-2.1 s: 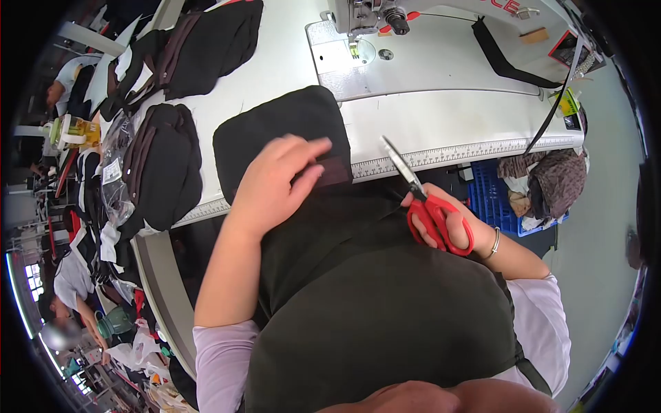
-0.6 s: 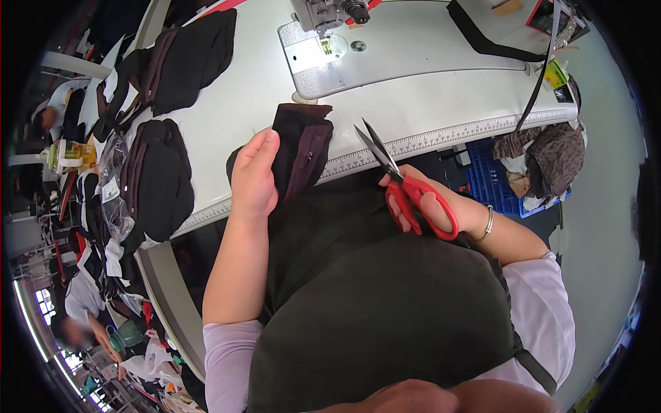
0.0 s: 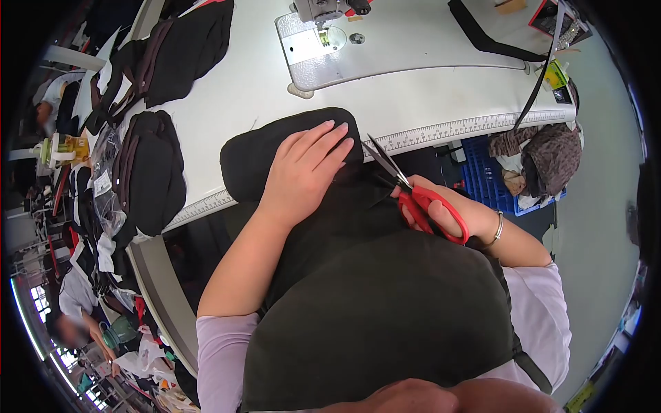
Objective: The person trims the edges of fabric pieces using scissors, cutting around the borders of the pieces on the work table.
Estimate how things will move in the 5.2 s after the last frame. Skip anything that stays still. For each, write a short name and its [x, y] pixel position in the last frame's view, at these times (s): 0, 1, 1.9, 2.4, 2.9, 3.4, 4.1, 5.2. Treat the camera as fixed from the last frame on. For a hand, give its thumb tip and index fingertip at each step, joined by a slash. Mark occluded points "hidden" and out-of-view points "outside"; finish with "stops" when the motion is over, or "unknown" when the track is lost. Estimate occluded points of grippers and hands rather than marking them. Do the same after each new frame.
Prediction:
red-handled scissors: [410, 192] [399, 188] [396, 182] [397, 183] [403, 183] [409, 191] [402, 175] [416, 174]
black fabric panel with zipper: [289, 155] [290, 159] [291, 161] [293, 161] [294, 160] [292, 160] [297, 167] [295, 164]
right hand: [428, 204]/[395, 196] [393, 215]/[389, 180] [396, 195]/[384, 183] [396, 203]/[386, 179] [401, 198]/[392, 184] [417, 207]/[397, 190] [402, 200]/[391, 172] [419, 207]/[409, 173]

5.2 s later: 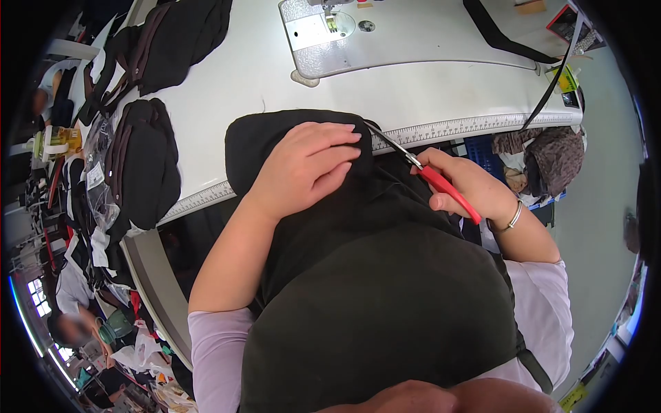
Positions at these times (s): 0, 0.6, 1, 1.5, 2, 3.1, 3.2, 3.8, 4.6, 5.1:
red-handled scissors: [426, 172] [424, 170] [416, 165] [415, 162] [419, 164] [415, 170] [413, 168] [415, 178] [420, 169] [412, 183]
black fabric panel with zipper: [297, 157] [289, 154] [283, 146] [280, 145] [281, 143] [283, 135] [283, 134] [285, 133] [273, 135] [292, 149]
left hand: [342, 167]/[354, 154] [329, 162]/[350, 128] [327, 159]/[351, 131] [328, 159]/[349, 130] [316, 157]/[349, 130] [332, 169]/[358, 141] [331, 169]/[357, 140] [331, 166]/[347, 134] [300, 158]/[311, 136] [328, 167]/[338, 127]
right hand: [429, 208]/[417, 169] [429, 204]/[412, 175] [417, 199]/[407, 163] [417, 202]/[411, 158] [424, 198]/[413, 162] [420, 205]/[410, 164] [415, 204]/[408, 164] [416, 210]/[407, 175] [437, 177]/[403, 170] [432, 198]/[396, 185]

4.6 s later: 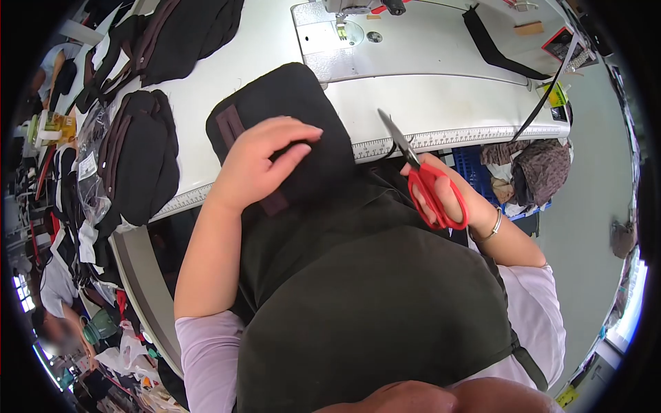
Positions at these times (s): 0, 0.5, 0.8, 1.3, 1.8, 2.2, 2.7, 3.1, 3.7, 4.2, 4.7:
red-handled scissors: [420, 173] [412, 187] [411, 188] [402, 179] [401, 182] [403, 183] [401, 180] [399, 177] [402, 174] [406, 173] [406, 168]
black fabric panel with zipper: [281, 134] [296, 150] [300, 153] [300, 153] [300, 152] [301, 152] [301, 151] [302, 153] stops
left hand: [305, 159]/[318, 137] [330, 170]/[343, 131] [335, 166]/[348, 134] [338, 166]/[348, 132] unknown
right hand: [439, 180]/[402, 175] [434, 200]/[396, 189] [434, 202]/[393, 193] [397, 206]/[391, 179] [396, 216]/[395, 176] [398, 216]/[395, 177] [395, 206]/[392, 177] [395, 201]/[389, 171] [398, 190]/[390, 170] [404, 191]/[394, 172] [405, 190]/[395, 166]

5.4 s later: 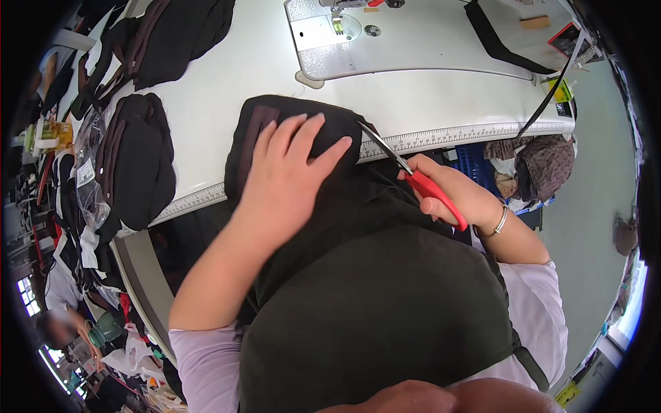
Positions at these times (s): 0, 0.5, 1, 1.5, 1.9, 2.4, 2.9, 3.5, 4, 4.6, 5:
red-handled scissors: [414, 177] [407, 174] [406, 172] [413, 176] [405, 173] [411, 176] [408, 173] [405, 175] [405, 176] [422, 170] [411, 190]
black fabric panel with zipper: [293, 153] [284, 149] [282, 148] [277, 142] [278, 142] [279, 143] [284, 144] [286, 145] [288, 144] [269, 143] [284, 148]
left hand: [313, 170]/[345, 147] [329, 171]/[349, 139] [325, 170]/[349, 139] [317, 169]/[345, 142] [322, 172]/[350, 142] [321, 174]/[349, 144] [327, 180]/[350, 145] [329, 181]/[357, 155] [329, 181]/[357, 155] [291, 160]/[315, 128] [320, 179]/[332, 140]
right hand: [418, 206]/[403, 176] [410, 210]/[398, 169] [407, 207]/[397, 165] [416, 206]/[402, 174] [409, 206]/[396, 168] [415, 205]/[403, 176] [409, 205]/[400, 172] [406, 213]/[398, 169] [405, 209]/[395, 170] [436, 169]/[402, 171] [425, 210]/[394, 195]

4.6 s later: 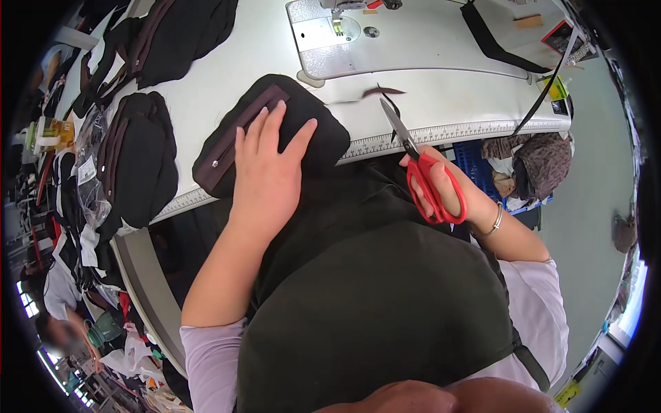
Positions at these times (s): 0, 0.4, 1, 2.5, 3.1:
red-handled scissors: [420, 165] [410, 185] [413, 172] [396, 180] [400, 184]
black fabric panel with zipper: [272, 140] [286, 144] [282, 145] [286, 152] [291, 156]
left hand: [293, 157]/[316, 125] [321, 175]/[333, 137] [317, 173]/[324, 140] [331, 169]/[344, 132] [329, 169]/[345, 137]
right hand: [434, 164]/[401, 168] [424, 203]/[394, 191] [422, 179]/[393, 178] [393, 209]/[387, 173] [401, 211]/[388, 179]

